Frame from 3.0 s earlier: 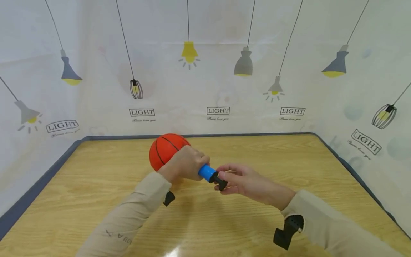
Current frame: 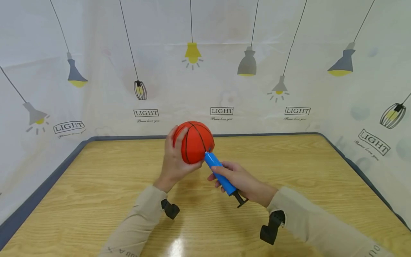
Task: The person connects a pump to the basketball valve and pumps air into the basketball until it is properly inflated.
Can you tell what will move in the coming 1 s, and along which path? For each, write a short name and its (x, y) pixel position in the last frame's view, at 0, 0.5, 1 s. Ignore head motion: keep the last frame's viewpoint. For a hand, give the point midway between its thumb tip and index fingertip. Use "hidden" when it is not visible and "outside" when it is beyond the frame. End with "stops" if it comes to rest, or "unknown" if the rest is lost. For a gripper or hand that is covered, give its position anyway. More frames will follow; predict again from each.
small orange basketball: (193, 143) (201, 150) hidden
left hand: (196, 144) (203, 149) unknown

